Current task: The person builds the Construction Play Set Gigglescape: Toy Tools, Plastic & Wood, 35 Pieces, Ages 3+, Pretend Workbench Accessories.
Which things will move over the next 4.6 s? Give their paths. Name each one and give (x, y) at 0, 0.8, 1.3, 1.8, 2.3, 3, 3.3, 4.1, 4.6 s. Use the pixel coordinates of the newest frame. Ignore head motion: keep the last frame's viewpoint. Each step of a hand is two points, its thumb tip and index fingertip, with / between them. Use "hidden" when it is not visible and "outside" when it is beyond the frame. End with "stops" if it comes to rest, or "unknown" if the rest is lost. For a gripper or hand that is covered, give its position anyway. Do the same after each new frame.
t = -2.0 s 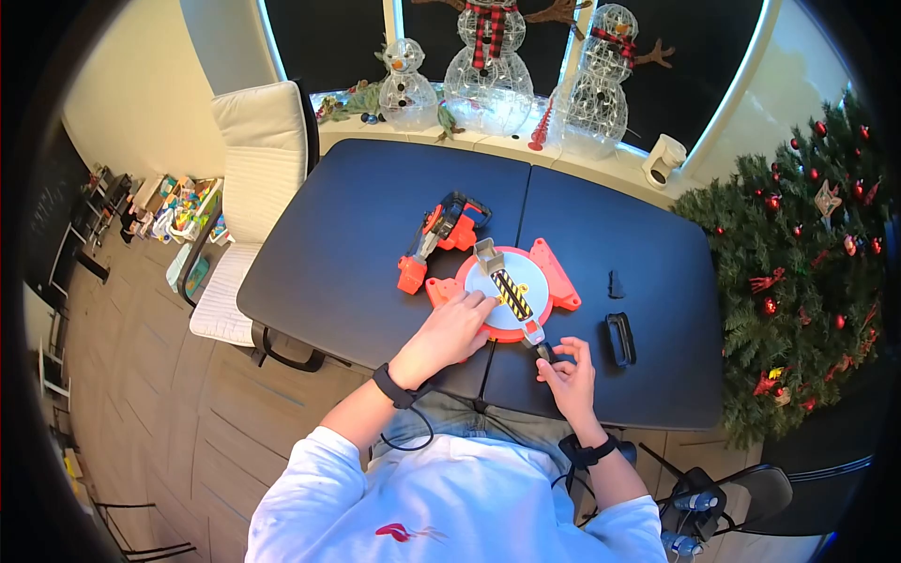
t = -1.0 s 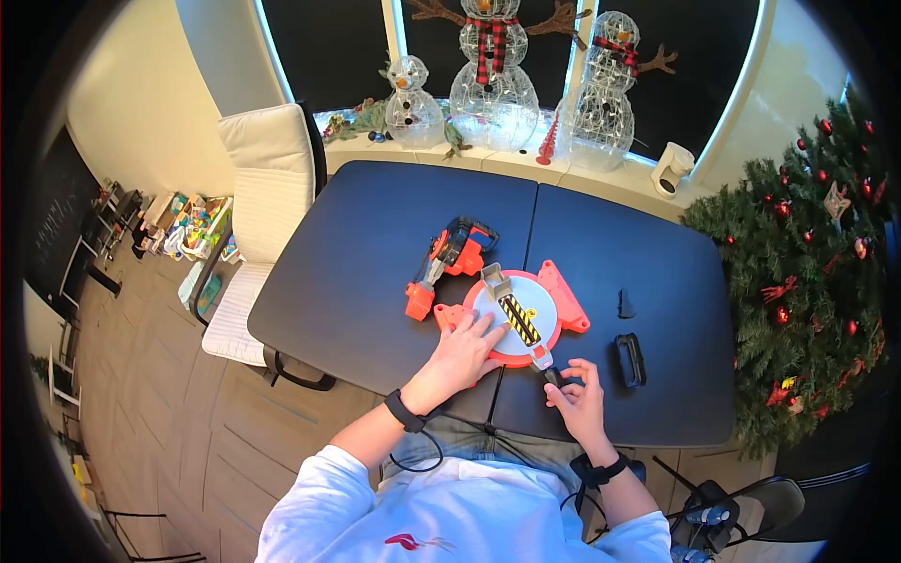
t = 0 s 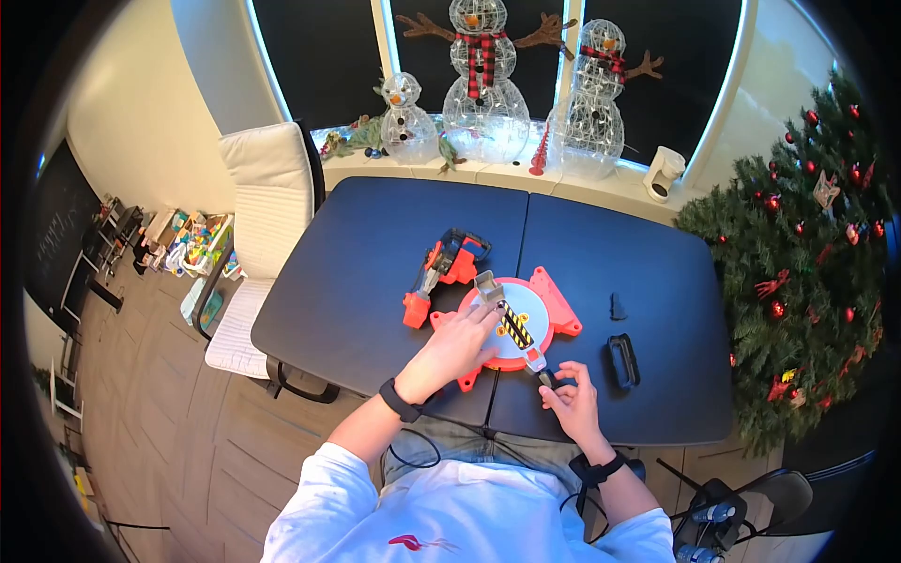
left hand: (494, 352)/(499, 311) (474, 377)/(490, 349) stops

